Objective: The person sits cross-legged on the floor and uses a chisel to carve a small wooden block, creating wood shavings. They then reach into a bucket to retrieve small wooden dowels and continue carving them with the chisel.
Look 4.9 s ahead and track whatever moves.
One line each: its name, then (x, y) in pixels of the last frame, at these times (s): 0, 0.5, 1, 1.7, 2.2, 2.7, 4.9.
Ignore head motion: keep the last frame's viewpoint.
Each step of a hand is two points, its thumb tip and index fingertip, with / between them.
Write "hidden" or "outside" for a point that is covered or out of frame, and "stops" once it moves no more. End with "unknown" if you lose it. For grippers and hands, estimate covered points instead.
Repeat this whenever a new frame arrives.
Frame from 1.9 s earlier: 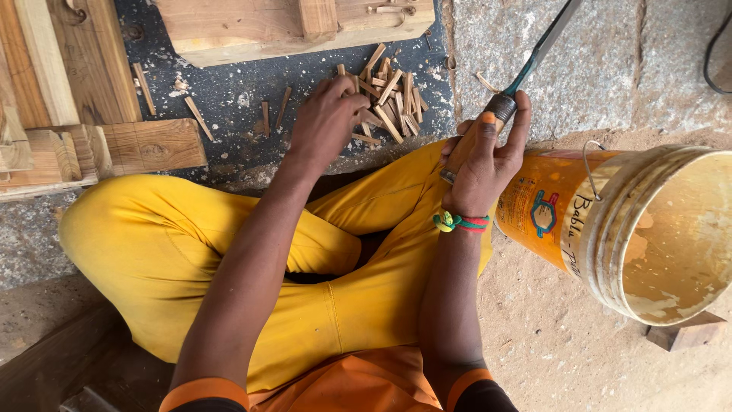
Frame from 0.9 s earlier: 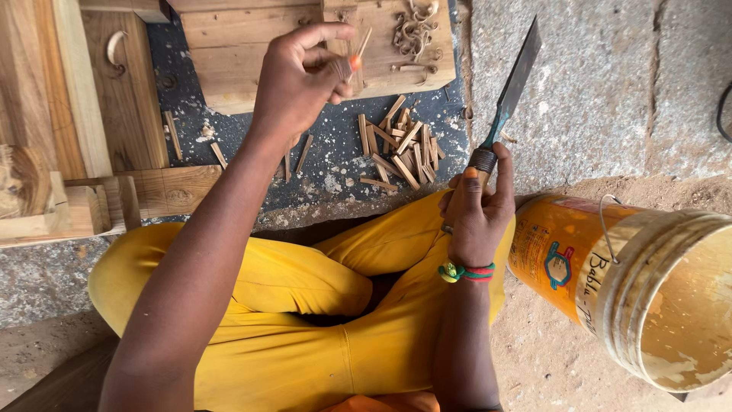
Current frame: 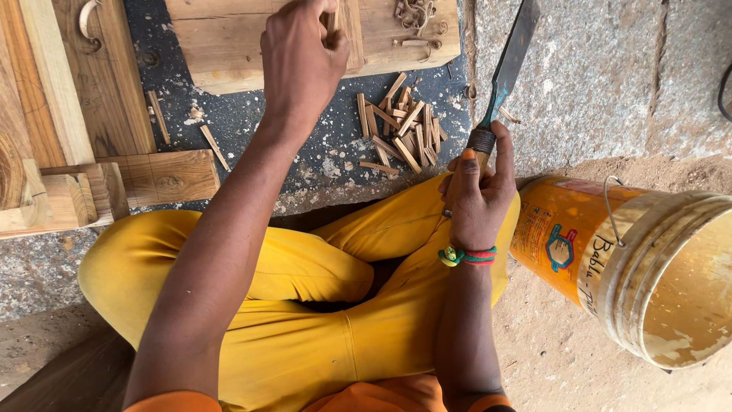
wide chisel with wooden handle: (499, 94) (496, 95) (485, 99) (423, 103) (378, 129) (360, 125) (350, 85)
left hand: (335, 31)/(333, 17) (339, 27)/(338, 28) (346, 43)/(343, 21) (323, 26)/(335, 2) (310, 39)/(328, 14) (327, 46)/(331, 25) (347, 55)/(352, 33)
right hand: (468, 152)/(495, 123) (467, 152)/(494, 124) (462, 155)/(482, 125) (410, 177)/(433, 136) (377, 193)/(391, 151) (363, 193)/(376, 156) (333, 134)/(349, 93)

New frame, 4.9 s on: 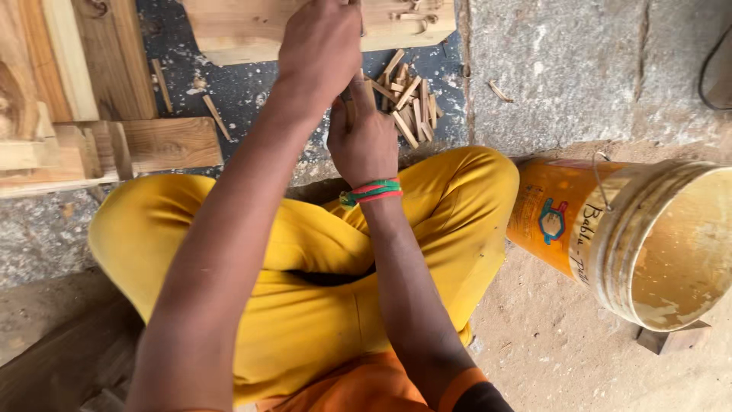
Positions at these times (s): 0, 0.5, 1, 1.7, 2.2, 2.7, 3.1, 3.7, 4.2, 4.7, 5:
wide chisel with wooden handle: (353, 51) (396, 91) (364, 79) (360, 46) (400, 86) (388, 94) (370, 100) (359, 94) stops
left hand: (349, 27)/(354, 5) (278, 2)/(285, 9) (348, 70)/(352, 66) (331, 28)/(338, 5) (332, 25)/outside unknown
right hand: (337, 100)/(352, 59) (389, 155)/(405, 121) (355, 141)/(368, 98) (358, 108)/(372, 74) (390, 145)/(404, 122) (384, 148)/(398, 123) (370, 157)/(382, 127) (361, 156)/(371, 124) stops

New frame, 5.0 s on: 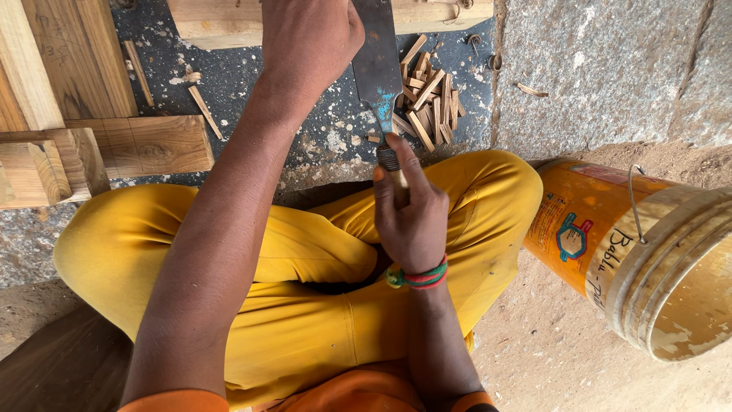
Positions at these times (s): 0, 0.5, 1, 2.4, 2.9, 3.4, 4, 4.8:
wide chisel with wooden handle: (382, 100) (397, 99) (372, 49) (414, 95) (406, 97) (403, 100) (380, 95) (382, 97)
left hand: (343, 8)/(341, 17) (339, 3)/(341, 2) (433, 80)/(477, 69) outside outside outside (326, 4)/(327, 14) (329, 8)/(329, 17)
right hand: (380, 171)/(394, 136) (401, 161)/(413, 131) (383, 162)/(398, 126) (401, 171)/(424, 133) (399, 168)/(418, 132) (397, 171)/(418, 133) (381, 168)/(396, 127) (382, 167)/(397, 132)

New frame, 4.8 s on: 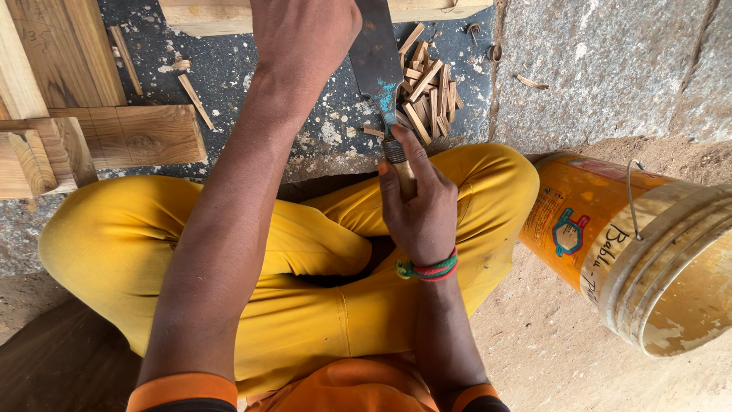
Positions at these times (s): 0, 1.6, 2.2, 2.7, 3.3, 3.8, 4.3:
wide chisel with wooden handle: (384, 92) (381, 88) (372, 64) (411, 67) (412, 95) (393, 88) (383, 81)
left hand: outside/(329, 7) (369, 54)/(377, 28) (365, 13)/outside unknown
right hand: (383, 163)/(400, 128) (377, 157)/(388, 121) (361, 109)/(382, 65) (396, 131)/(412, 84) (406, 164)/(423, 131) (392, 158)/(402, 116) (370, 132)/(383, 92)

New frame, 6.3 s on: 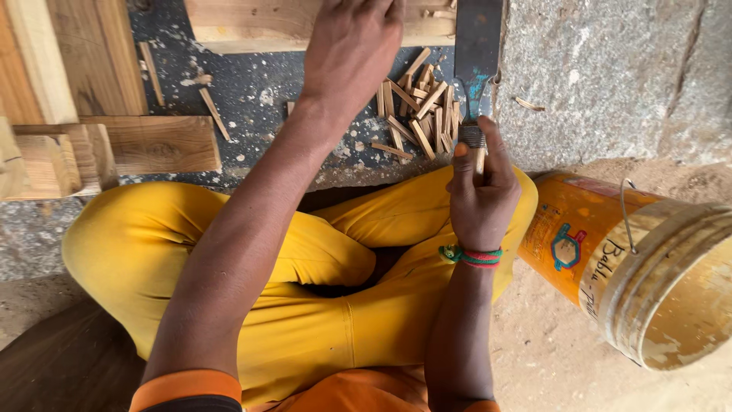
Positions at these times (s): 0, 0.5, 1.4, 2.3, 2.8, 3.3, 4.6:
wide chisel with wooden handle: (475, 80) (444, 87) (409, 106) (413, 108) (408, 108) (400, 107) (395, 102)
right hand: (459, 147)/(478, 123) (438, 155)/(456, 127) (397, 174)/(421, 135) (406, 176)/(427, 139) (402, 177)/(422, 136) (396, 176)/(414, 137) (392, 165)/(409, 132)

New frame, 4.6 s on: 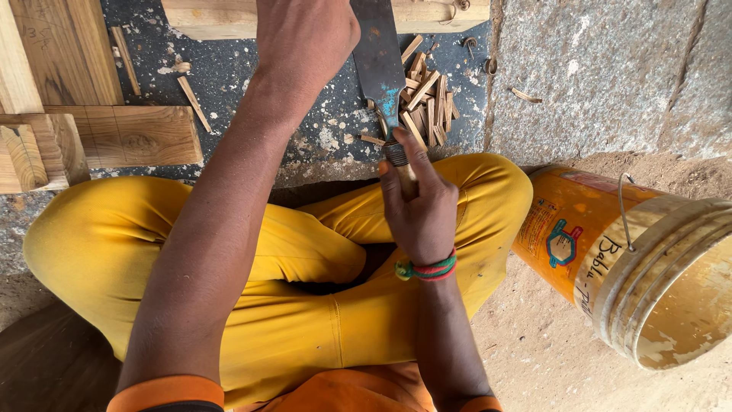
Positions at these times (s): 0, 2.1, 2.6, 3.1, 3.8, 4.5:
wide chisel with wooden handle: (387, 97) (436, 93) (390, 98) (382, 92) (373, 41) (416, 98)
left hand: (338, 4)/(335, 8) outside unknown
right hand: (384, 163)/(401, 129) (425, 162)/(440, 130) (391, 164)/(404, 129) (379, 156)/(391, 116) (358, 97)/(378, 49) (403, 162)/(417, 134)

